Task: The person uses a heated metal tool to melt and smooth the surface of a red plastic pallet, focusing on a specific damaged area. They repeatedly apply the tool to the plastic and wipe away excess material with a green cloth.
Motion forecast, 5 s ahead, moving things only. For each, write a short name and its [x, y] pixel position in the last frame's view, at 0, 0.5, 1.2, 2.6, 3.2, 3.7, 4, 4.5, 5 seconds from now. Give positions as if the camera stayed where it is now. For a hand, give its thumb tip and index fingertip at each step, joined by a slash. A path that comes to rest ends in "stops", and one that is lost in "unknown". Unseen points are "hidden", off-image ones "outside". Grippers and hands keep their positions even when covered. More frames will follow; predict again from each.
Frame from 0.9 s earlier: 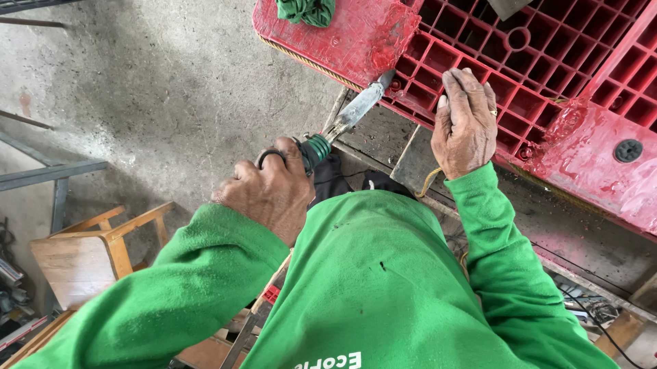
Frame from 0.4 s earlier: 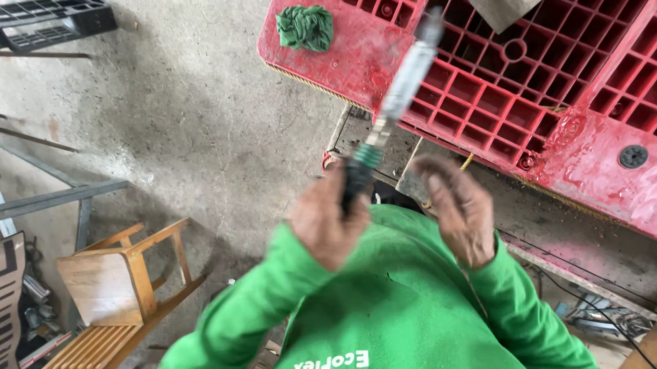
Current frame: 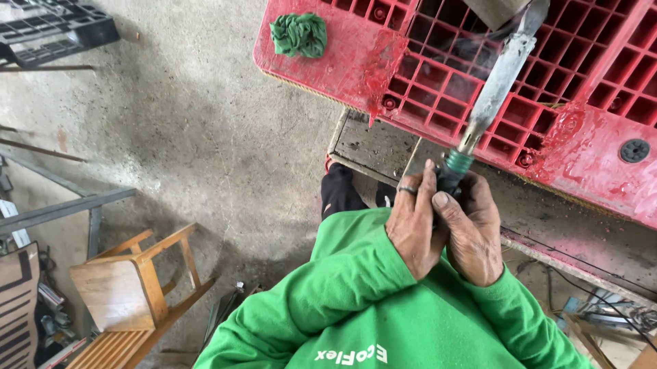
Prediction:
soldering iron with green handle: [485, 111] [443, 144] [418, 146] [392, 136] [388, 119] [393, 101] [400, 98] [411, 93] [410, 102]
crumpled green cloth: [299, 35] [299, 35] [307, 41] [321, 32] [316, 26] [313, 24] [314, 22] [316, 26] [318, 28]
left hand: [448, 223]/[428, 159] [332, 91]/[308, 51] [307, 50]/[304, 23] [320, 47]/[316, 18] [315, 42]/[310, 14] [311, 40]/[307, 11] [311, 39]/[307, 12] [314, 40]/[306, 13] [316, 42]/[309, 16]
right hand: [444, 199]/[448, 174] [470, 204]/[480, 180] [448, 205]/[453, 164] [409, 197]/[419, 158] [401, 173]/[417, 140] [406, 157]/[420, 122] [416, 162]/[425, 126] [437, 155]/[439, 116] [440, 159]/[442, 121]

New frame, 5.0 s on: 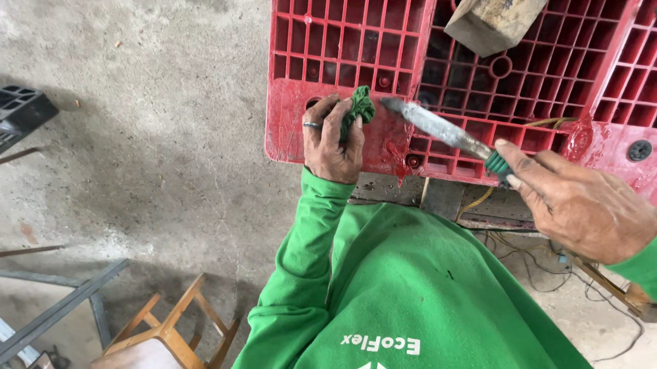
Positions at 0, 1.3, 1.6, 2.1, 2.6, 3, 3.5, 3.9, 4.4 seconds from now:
soldering iron with green handle: [460, 139] [464, 157] [456, 186] [456, 169] [453, 177] [458, 161] [453, 170] [449, 197] [458, 192]
left hand: [357, 119]/[346, 100] [360, 119]/[351, 99] [362, 121]/[354, 101] [361, 120]/[353, 100] [359, 118]/[351, 99] [361, 118]/[353, 99] [362, 118]/[355, 98] stops
right hand: [517, 195]/[502, 152] [513, 218]/[505, 170] [501, 252]/[495, 200] [500, 234]/[498, 184] [498, 241]/[494, 187] [502, 226]/[498, 176] [495, 234]/[493, 181] [485, 259]/[487, 209] [498, 255]/[498, 209]

